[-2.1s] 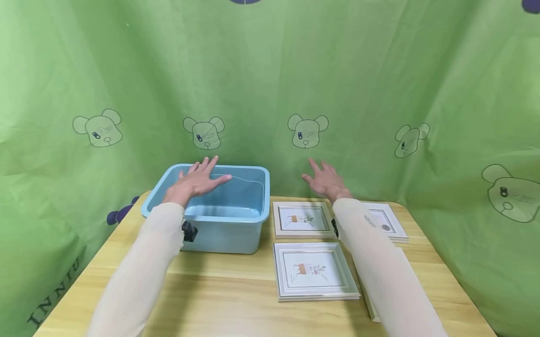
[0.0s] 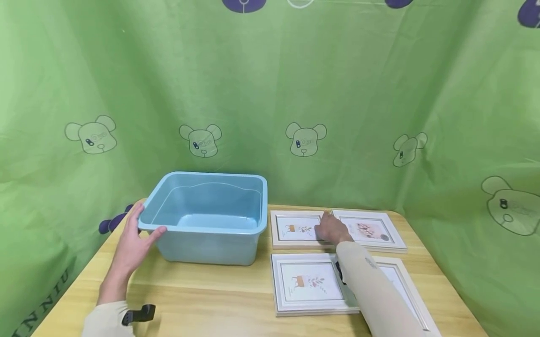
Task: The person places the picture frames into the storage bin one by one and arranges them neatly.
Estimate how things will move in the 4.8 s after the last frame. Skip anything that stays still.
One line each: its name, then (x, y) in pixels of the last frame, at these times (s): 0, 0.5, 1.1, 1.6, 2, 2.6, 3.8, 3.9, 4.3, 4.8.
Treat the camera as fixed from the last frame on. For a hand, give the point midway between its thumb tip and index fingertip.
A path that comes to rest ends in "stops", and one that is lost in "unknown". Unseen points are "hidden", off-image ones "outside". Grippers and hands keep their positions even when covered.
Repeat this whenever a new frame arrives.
cream picture frame with deer print: (301, 228) (301, 228) (300, 229) (301, 228) (302, 225) (299, 220) (294, 216) (294, 214) (295, 203) (301, 184)
right hand: (333, 221) (337, 230) (334, 229) (339, 219) (339, 210) (332, 200) (320, 192) (321, 190) (326, 179) (338, 162)

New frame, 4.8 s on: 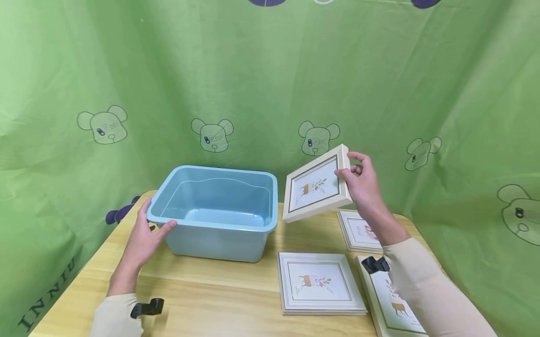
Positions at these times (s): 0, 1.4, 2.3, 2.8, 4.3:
cream picture frame with deer print: (317, 184) (292, 176) (280, 182) (274, 187) (265, 204)
right hand: (353, 163) (326, 148) (307, 154) (299, 160) (280, 181)

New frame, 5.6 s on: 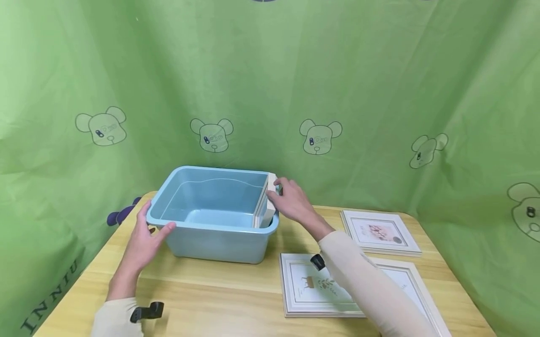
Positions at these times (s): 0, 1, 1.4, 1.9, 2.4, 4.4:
right hand: (284, 186) (306, 189) (323, 190) (338, 196) (348, 201) (413, 235)

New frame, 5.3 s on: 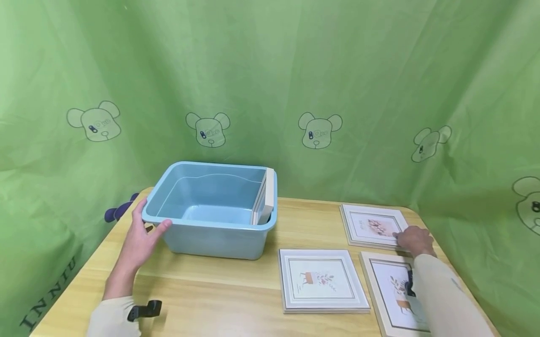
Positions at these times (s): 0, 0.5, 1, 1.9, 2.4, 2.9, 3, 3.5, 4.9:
white picture frame with pink flower print: (377, 227) (377, 226) (376, 224) (375, 216) (372, 215) (366, 213) (364, 212) (352, 206) (339, 173)
right hand: (414, 234) (419, 230) (418, 224) (414, 205) (410, 200) (397, 195) (395, 194) (384, 187) (390, 161)

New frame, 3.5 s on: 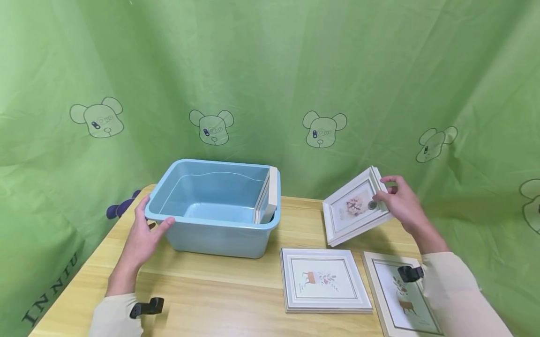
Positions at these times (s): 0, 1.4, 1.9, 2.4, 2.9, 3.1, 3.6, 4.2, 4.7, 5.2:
white picture frame with pink flower print: (357, 207) (347, 173) (342, 167) (323, 167) (307, 168) (301, 168) (292, 169) (280, 176) (270, 182) (263, 185)
right hand: (388, 188) (396, 162) (395, 157) (375, 156) (355, 154) (347, 153) (332, 150) (314, 150) (294, 156) (284, 160)

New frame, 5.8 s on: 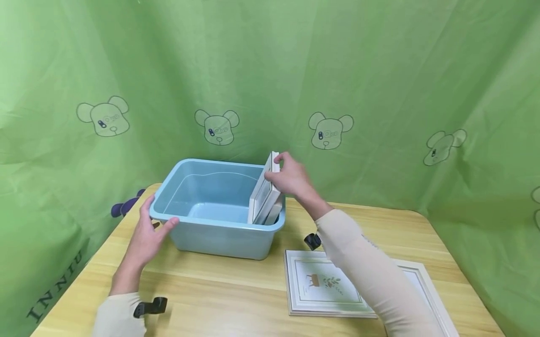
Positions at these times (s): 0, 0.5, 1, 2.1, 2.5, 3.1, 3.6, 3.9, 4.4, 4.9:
right hand: (284, 169) (279, 172) (279, 175) (280, 178) (286, 185) (316, 203) (346, 242) (355, 254) (369, 267) (367, 267)

